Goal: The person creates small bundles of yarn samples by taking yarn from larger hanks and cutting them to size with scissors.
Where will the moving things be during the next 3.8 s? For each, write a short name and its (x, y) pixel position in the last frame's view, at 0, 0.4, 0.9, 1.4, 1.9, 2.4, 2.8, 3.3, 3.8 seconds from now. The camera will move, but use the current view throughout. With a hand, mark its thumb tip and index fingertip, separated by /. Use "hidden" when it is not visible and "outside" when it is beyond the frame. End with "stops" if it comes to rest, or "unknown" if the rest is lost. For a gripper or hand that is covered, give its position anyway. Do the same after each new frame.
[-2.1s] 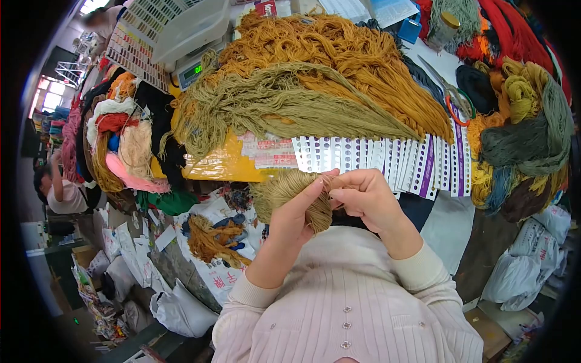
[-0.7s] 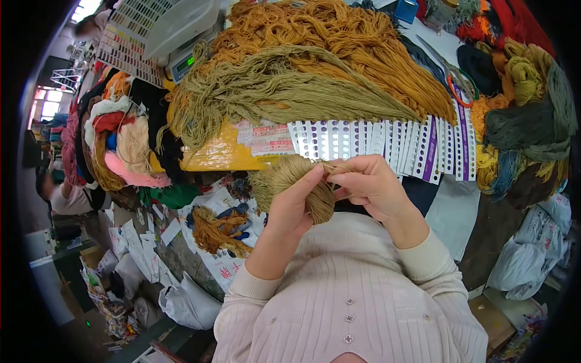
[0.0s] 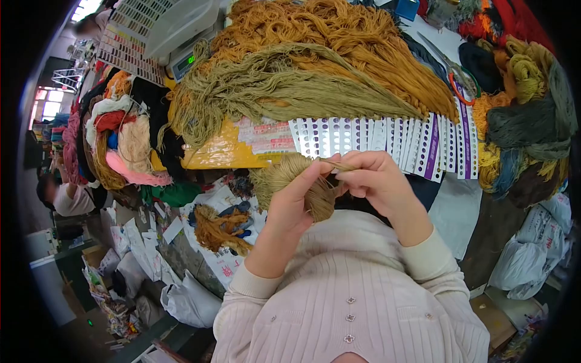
olive-green yarn hank: (289, 181) (293, 185) (292, 184) (294, 187) (298, 185) (295, 185) (295, 185) (301, 181) (275, 180)
left hand: (308, 165)/(332, 161) (309, 168)/(337, 157) (300, 167)/(336, 161) (304, 169)/(336, 162) (306, 172)/(334, 167) (314, 175)/(328, 172) (314, 171)/(330, 167) (323, 171)/(337, 164) (229, 137)/(233, 139)
right hand: (346, 172)/(334, 166) (342, 171)/(331, 172) (344, 173)/(335, 176) (335, 182)/(324, 175) (347, 180)/(342, 179) (349, 176)/(344, 177) (353, 168)/(342, 171) (350, 178)/(343, 177) (467, 172)/(459, 175)

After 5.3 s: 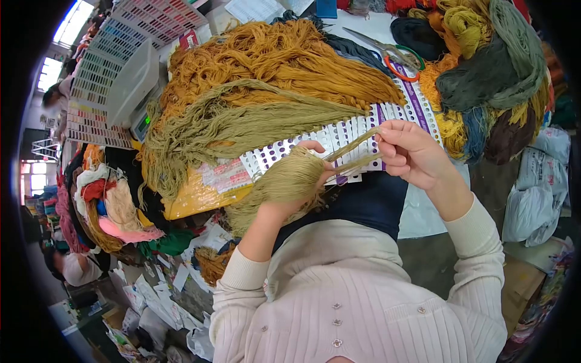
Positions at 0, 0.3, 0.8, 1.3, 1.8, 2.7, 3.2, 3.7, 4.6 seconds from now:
olive-green yarn hank: (283, 181) (272, 181) (263, 176) (272, 180) (252, 174) (222, 231) (221, 230) (189, 231) (341, 120)
small olive-green yarn bundle: (361, 151) (360, 150) (356, 159) (347, 145) (329, 175) (346, 277) (363, 193) (488, 108) (440, 108)
left hand: (330, 176)/(330, 168) (318, 174)/(319, 171) (295, 148)/(297, 151) (318, 178)/(320, 179) (284, 155)/(291, 156) (169, 218)/(175, 219) (152, 219)/(154, 217) (122, 224)/(124, 213) (373, 123)/(373, 127)
right hand: (385, 131)/(383, 138) (385, 125)/(384, 135) (384, 151)/(387, 157) (374, 118)/(365, 128) (352, 177)/(348, 189) (454, 323)/(447, 316) (485, 130)/(482, 139) unknown

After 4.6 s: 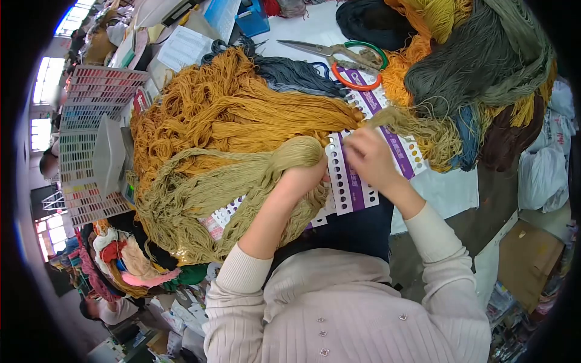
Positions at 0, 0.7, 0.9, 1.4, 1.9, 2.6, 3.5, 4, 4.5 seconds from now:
olive-green yarn hank: (289, 168) (283, 171) (286, 172) (287, 180) (296, 175) (210, 216) (171, 237) (177, 305) (206, 288)
small olive-green yarn bundle: (409, 127) (405, 136) (406, 135) (399, 136) (382, 129) (264, 156) (252, 163) hidden hidden
left hand: (328, 160)/(328, 164) (316, 150)/(315, 151) (314, 149)/(317, 149) (290, 151)/(293, 143) (320, 147)/(330, 150) (187, 156)/(188, 148) (99, 218)/(103, 213) (158, 304)/(157, 300) (211, 282)/(216, 276)
right hand: (349, 151)/(349, 144) (344, 165)/(342, 147) (342, 164)/(341, 146) (353, 149)/(351, 139) (346, 155)/(341, 154) (335, 154)/(330, 150) (330, 159)/(331, 141) outside outside

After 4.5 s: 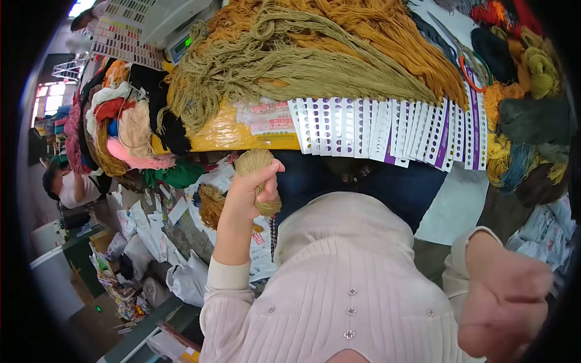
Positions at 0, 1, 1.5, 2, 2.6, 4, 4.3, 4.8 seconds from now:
olive-green yarn hank: (256, 174) (279, 162) (279, 166) (279, 168) (273, 170) (276, 169) stops
left hand: (272, 167)/(281, 163) (281, 140)/(331, 134) (287, 143)/(333, 139) (319, 158)/(339, 146) (315, 156)/(332, 146) (301, 150)/(329, 150) (294, 146)/(334, 142) (294, 145)/(338, 148)
right hand: (402, 274)/(396, 283) (348, 152)/(339, 154) (355, 154)/(344, 153) (345, 161)/(333, 160) (338, 162)/(330, 161) (359, 163)/(347, 160) (337, 165)/(325, 155) (357, 169)/(349, 170)

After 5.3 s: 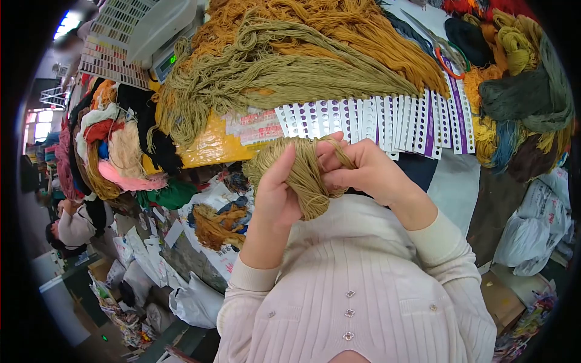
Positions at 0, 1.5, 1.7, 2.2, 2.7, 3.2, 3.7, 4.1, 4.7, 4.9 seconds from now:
olive-green yarn hank: (290, 171) (300, 162) (317, 152) (226, 187) (403, 91) (406, 99) (407, 96) (419, 100) (344, 107) (312, 101)
small olive-green yarn bundle: hidden (363, 158) (369, 174) (460, 146) (502, 119) (495, 123) (489, 120) (486, 119) (380, 78) (359, 62)
left hand: (287, 143)/(332, 141) (328, 159)/(335, 160) (351, 161)/(349, 170) (131, 167)/(134, 161) (429, 70)/(429, 74) (429, 103)/(430, 105) (425, 91)/(424, 92) (430, 83)/(435, 84) (335, 39)/(337, 43) (277, 3)/(288, 2)
right hand: (330, 180)/(320, 175) (372, 168)/(369, 171) (384, 187)/(385, 185) (558, 163)/(558, 162) (458, 96)/(458, 99) (438, 110)/(444, 99) (445, 113)/(446, 102) (446, 109)/(446, 102) (434, 109)/(441, 99) (435, 108)/(441, 102)

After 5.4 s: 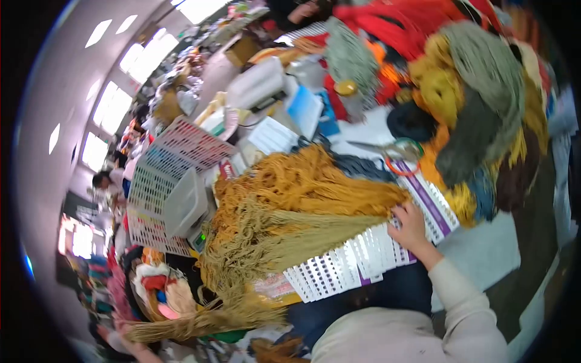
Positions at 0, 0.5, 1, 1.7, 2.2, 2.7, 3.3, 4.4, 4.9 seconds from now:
olive-green yarn hank: (200, 322) (237, 343) (261, 330) (264, 336) (269, 332) (272, 328) (273, 329) (275, 330) (278, 330)
left hand: (122, 318)/(116, 311) (254, 305)/(263, 303) (260, 318)/(275, 304) (275, 320)/(289, 310) (273, 318)/(291, 309) (278, 316)/(295, 307) (276, 317)/(296, 304) (277, 318)/(292, 313) (275, 319)/(295, 308)
right hand: (391, 226)/(395, 211) (367, 252)/(369, 241) (287, 314)/(285, 315) (288, 323)/(285, 327) (294, 320)/(290, 319) (298, 314)/(295, 316) (294, 317)/(293, 320) (301, 316)/(299, 316) (297, 320)/(296, 321)

